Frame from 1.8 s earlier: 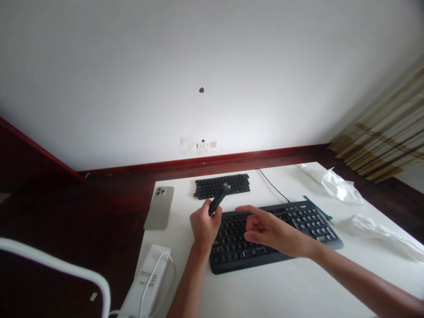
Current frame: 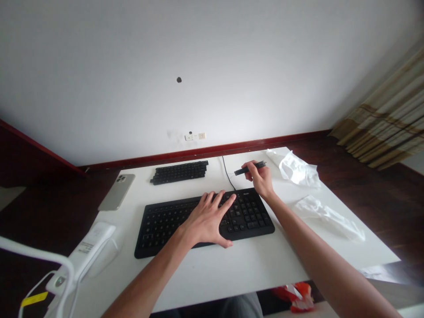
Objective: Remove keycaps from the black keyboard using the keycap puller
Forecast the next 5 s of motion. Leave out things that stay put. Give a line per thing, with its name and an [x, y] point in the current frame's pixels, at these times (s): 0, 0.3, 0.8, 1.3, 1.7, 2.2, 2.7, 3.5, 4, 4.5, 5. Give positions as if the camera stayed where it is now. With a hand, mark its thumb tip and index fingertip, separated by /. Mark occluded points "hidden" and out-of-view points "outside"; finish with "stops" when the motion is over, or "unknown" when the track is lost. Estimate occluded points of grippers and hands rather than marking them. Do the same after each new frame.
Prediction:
black keycap puller: [250, 168] [249, 171] [245, 176] [243, 180] [243, 181] [245, 179] [246, 182] [246, 185] [246, 184] [249, 201] [250, 190]
left hand: [229, 248]/[235, 196] [228, 250]/[235, 198] [225, 212]/[225, 195] [228, 215]/[229, 197] [227, 215]/[229, 197] [228, 214]/[228, 196] [229, 217]/[228, 196] [228, 217]/[228, 203] [225, 212]/[228, 201] stops
right hand: [249, 162]/[242, 169] [243, 165]/[243, 173] [238, 171]/[239, 180] [234, 176]/[241, 186] [229, 184]/[237, 191] [230, 192]/[232, 194] [231, 193]/[231, 193] [233, 193]/[238, 198] [233, 195]/[237, 201] [231, 197]/[234, 203] [231, 193]/[236, 202]

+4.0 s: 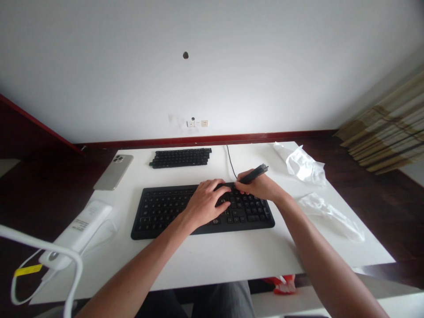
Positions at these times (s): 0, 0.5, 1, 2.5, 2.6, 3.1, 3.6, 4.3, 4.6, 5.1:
black keycap puller: [253, 175] [255, 192] [257, 181] [261, 179] [266, 182] [262, 185] [253, 184] [254, 177] [254, 171] [254, 166]
left hand: [228, 202]/[231, 191] [227, 201]/[231, 191] [227, 201]/[230, 192] [227, 199]/[233, 185] [227, 200]/[234, 186] [228, 199]/[235, 186] stops
right hand: [237, 185]/[241, 191] [236, 187]/[238, 193] [235, 183]/[239, 192] [240, 175]/[244, 186] [244, 177]/[248, 187] [242, 182]/[247, 192] [239, 183]/[246, 193] [242, 181]/[242, 192] stops

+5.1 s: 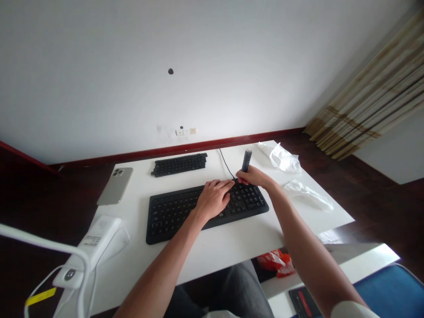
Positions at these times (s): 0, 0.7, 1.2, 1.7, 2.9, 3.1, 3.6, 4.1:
black keycap puller: [246, 163] [268, 185] hidden hidden hidden hidden hidden hidden
small black keycap: hidden hidden hidden [230, 181] [219, 153] [218, 154] [218, 153] hidden
small black keycap: hidden hidden [221, 183] [216, 181] [217, 183] [218, 183] [209, 172] [207, 172]
left hand: [229, 193]/[236, 183] [227, 190]/[230, 181] [225, 184]/[227, 181] [221, 184]/[221, 182] [221, 186]/[221, 184] [221, 185]/[221, 184] [210, 173]/[210, 171] [208, 174]/[212, 170]
right hand: [238, 175]/[241, 183] [267, 189]/[265, 182] [258, 185]/[253, 182] [235, 183]/[230, 185] [220, 153]/[216, 153] [221, 154]/[216, 154] [218, 153]/[213, 150] [208, 176]/[203, 175]

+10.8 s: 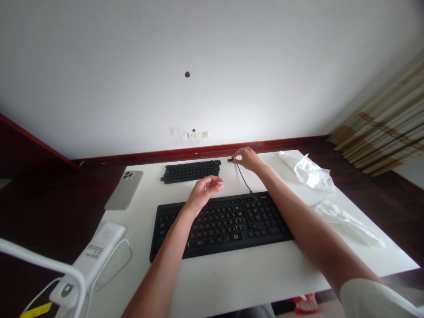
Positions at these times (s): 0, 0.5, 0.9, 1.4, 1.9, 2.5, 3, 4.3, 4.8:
black keycap puller: hidden hidden [294, 207] [292, 207] [314, 186] [290, 206] [285, 215] [278, 196] [276, 192]
left hand: [225, 186]/[224, 183] [225, 186]/[224, 183] [225, 185]/[224, 182] [226, 188]/[226, 186] [251, 216]/[255, 206] [248, 213]/[252, 204] [247, 213]/[251, 204] stops
right hand: [234, 160]/[232, 159] [235, 159]/[232, 157] [277, 158]/[273, 158] [293, 213]/[296, 214] [296, 188]/[291, 187] [273, 208]/[268, 203] [264, 210]/[263, 208] [256, 198]/[252, 204] [256, 197]/[253, 202]

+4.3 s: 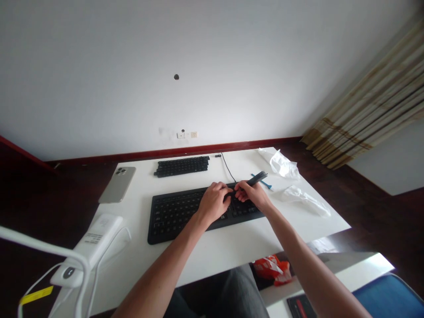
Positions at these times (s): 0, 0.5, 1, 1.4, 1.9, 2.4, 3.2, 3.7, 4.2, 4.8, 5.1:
black keycap puller: [254, 180] [253, 177] [251, 175] [248, 172] [255, 182] [251, 176] [251, 184] [246, 190] [248, 186] [251, 182] [253, 187]
right hand: [238, 185]/[236, 190] [238, 184]/[236, 189] [238, 182]/[236, 187] [237, 179]/[235, 184] [242, 186]/[242, 193] [238, 187]/[239, 195] [240, 191]/[242, 198] [240, 193]/[241, 201] unknown

